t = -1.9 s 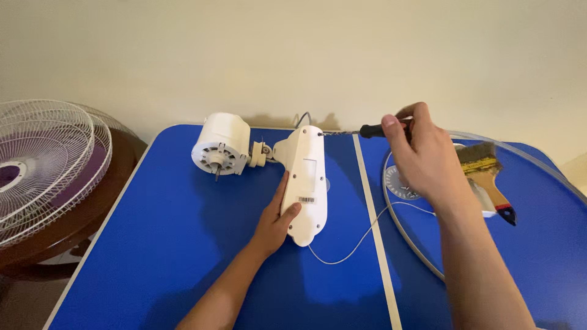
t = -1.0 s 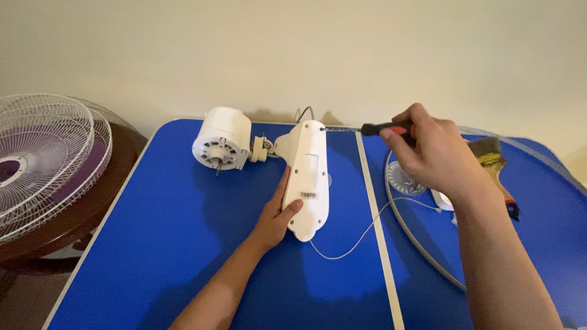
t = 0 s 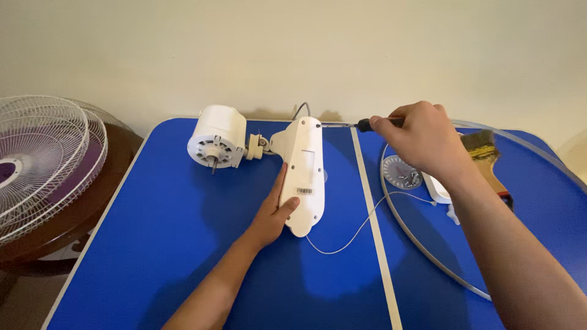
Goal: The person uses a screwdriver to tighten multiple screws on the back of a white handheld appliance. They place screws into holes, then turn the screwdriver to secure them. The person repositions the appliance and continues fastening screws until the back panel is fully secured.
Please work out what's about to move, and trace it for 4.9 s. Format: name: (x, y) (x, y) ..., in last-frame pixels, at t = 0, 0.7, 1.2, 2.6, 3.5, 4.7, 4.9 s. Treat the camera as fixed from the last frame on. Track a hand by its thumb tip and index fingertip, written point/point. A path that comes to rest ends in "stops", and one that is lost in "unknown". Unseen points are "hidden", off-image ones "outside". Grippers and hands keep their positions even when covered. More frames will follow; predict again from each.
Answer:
white wall fan body with motor: (300, 172) (301, 174) (311, 172) stops
black and red screwdriver: (365, 125) (388, 152) (368, 190) (364, 194) stops
left hand: (296, 200)/(284, 167) (295, 195)/(284, 165) (308, 191)/(296, 160) (323, 188)/(304, 158) (321, 193)/(304, 163) (318, 197)/(303, 165) (317, 197)/(303, 165)
right hand: (375, 122)/(392, 127) (405, 159)/(405, 157) (373, 204)/(381, 190) (438, 203)/(443, 190) (446, 198)/(444, 201) (470, 188)/(469, 189) (457, 190)/(457, 186)

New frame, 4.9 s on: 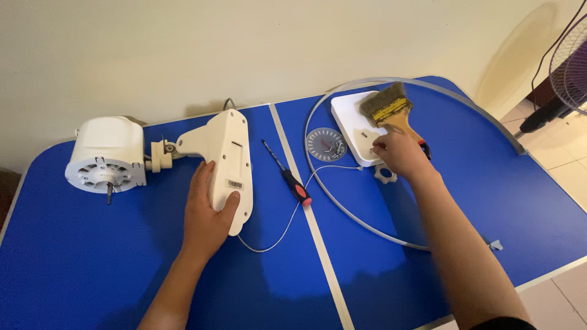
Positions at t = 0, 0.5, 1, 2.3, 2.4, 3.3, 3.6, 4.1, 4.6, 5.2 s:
white wall fan body with motor: (226, 167) (221, 166) (212, 175) (201, 177) stops
black and red screwdriver: (287, 175) (287, 175) (287, 175) hidden hidden hidden hidden hidden (284, 175) (294, 136)
small metal screw: (371, 150) (346, 142) (314, 131) (153, 125) (151, 126) (143, 126) (138, 125) (141, 131) stops
left hand: (235, 194)/(211, 162) (220, 188)/(199, 163) (201, 198)/(183, 179) (196, 198)/(175, 169) (197, 198)/(175, 169) (195, 197)/(176, 170) (195, 198)/(176, 168) (196, 197)/(176, 169) (200, 197)/(176, 170) (200, 199)/(177, 173)
right hand: (376, 149)/(375, 145) (371, 152)/(377, 145) (323, 133)/(324, 127) (184, 119)/(182, 114) (185, 121)/(181, 116) (186, 120)/(183, 114) (183, 118)/(182, 111) (198, 117)/(197, 110) (285, 182)/(302, 178) (309, 143)/(314, 138)

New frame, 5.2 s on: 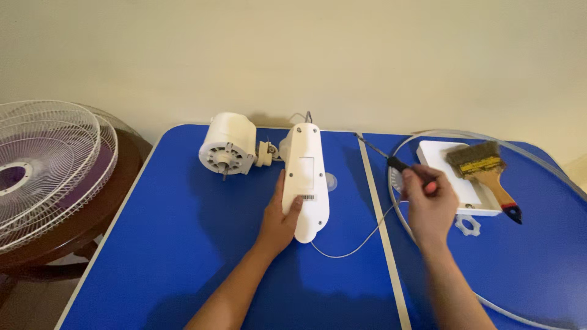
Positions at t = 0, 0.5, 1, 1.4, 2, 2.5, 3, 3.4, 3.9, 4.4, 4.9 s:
black and red screwdriver: (395, 163) (384, 141) (375, 146) (373, 146) (370, 145) (369, 144) (368, 141) (370, 143) (372, 142) (372, 141) (368, 140)
small metal screw: (299, 129) (299, 129) (299, 129) (299, 129) (299, 129) (299, 129) (299, 129) (299, 129) (299, 129) (317, 130) (317, 131)
left hand: (298, 198)/(282, 172) (302, 203)/(286, 174) (302, 203)/(286, 175) (304, 203)/(287, 175) (304, 203)/(288, 174) (301, 203)/(288, 170) (303, 177)/(286, 153) (301, 173)/(291, 154) (301, 175)/(291, 155) (306, 175)/(295, 153) (306, 174)/(296, 153)
right hand: (409, 173)/(413, 170) (423, 132)/(416, 139) (408, 138)/(406, 143) (406, 140)/(404, 144) (401, 140)/(400, 143) (397, 141)/(396, 143) (397, 139)/(396, 141) (398, 139)/(397, 143) (401, 138)/(401, 140) (399, 138)/(400, 138) (384, 144)/(399, 128)

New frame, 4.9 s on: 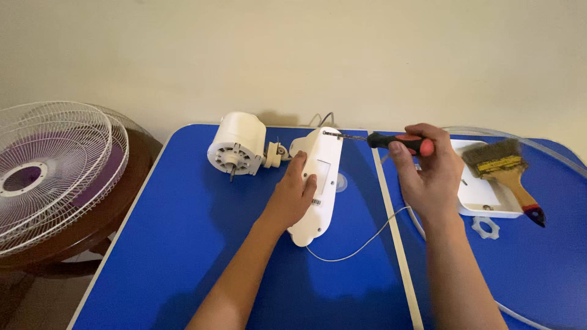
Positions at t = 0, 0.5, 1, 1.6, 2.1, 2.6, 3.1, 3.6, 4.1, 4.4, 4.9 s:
right hand: (395, 143)/(410, 127) (398, 140)/(411, 120) (418, 134)/(427, 121) (427, 130)/(421, 116) (416, 140)/(423, 121) (416, 142)/(422, 116) (413, 138)/(413, 138) (415, 134)/(417, 131) (424, 139)/(419, 157) (410, 140)/(415, 118) (411, 138)/(414, 124)

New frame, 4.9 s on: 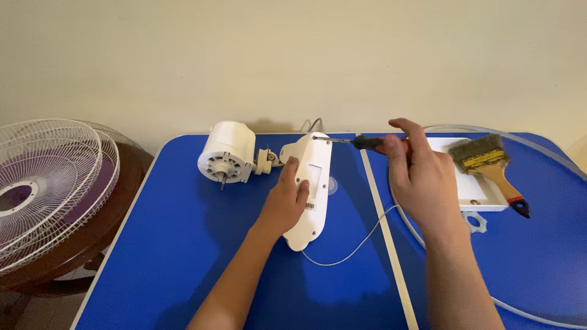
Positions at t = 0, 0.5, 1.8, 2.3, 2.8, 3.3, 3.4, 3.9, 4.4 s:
right hand: (391, 139)/(395, 126) (393, 139)/(395, 130) (398, 138)/(397, 118) (384, 143)/(398, 131) (399, 134)/(416, 115) (393, 138)/(393, 121) (389, 141)/(393, 123) (371, 147)/(392, 126) (375, 137)/(399, 142)

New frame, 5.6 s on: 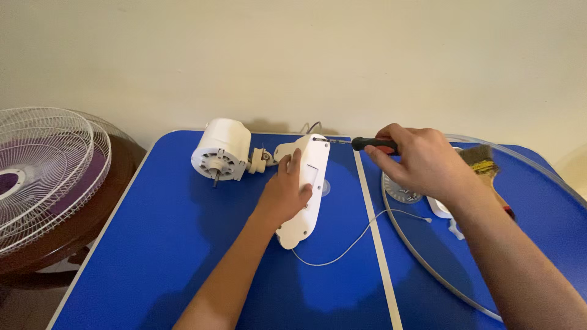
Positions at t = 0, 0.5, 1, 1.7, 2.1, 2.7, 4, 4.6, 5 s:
black and red screwdriver: (360, 144) (363, 139) (360, 143) (378, 142) (379, 153) (378, 156) (383, 149) (363, 181) (357, 187)
left hand: (309, 187)/(294, 150) (309, 187)/(296, 150) (308, 186)/(295, 150) (307, 187)/(291, 149) (307, 187)/(291, 150) (306, 187)/(290, 149) (306, 189)/(295, 150) (299, 180)/(282, 149) (301, 180)/(284, 148)
right hand: (369, 153)/(385, 145) (372, 153)/(379, 118) (366, 154)/(379, 147) (385, 152)/(399, 146) (389, 165)/(397, 161) (386, 166)/(395, 160) (394, 144)/(402, 143) (371, 189)/(376, 180) (360, 200)/(367, 186)

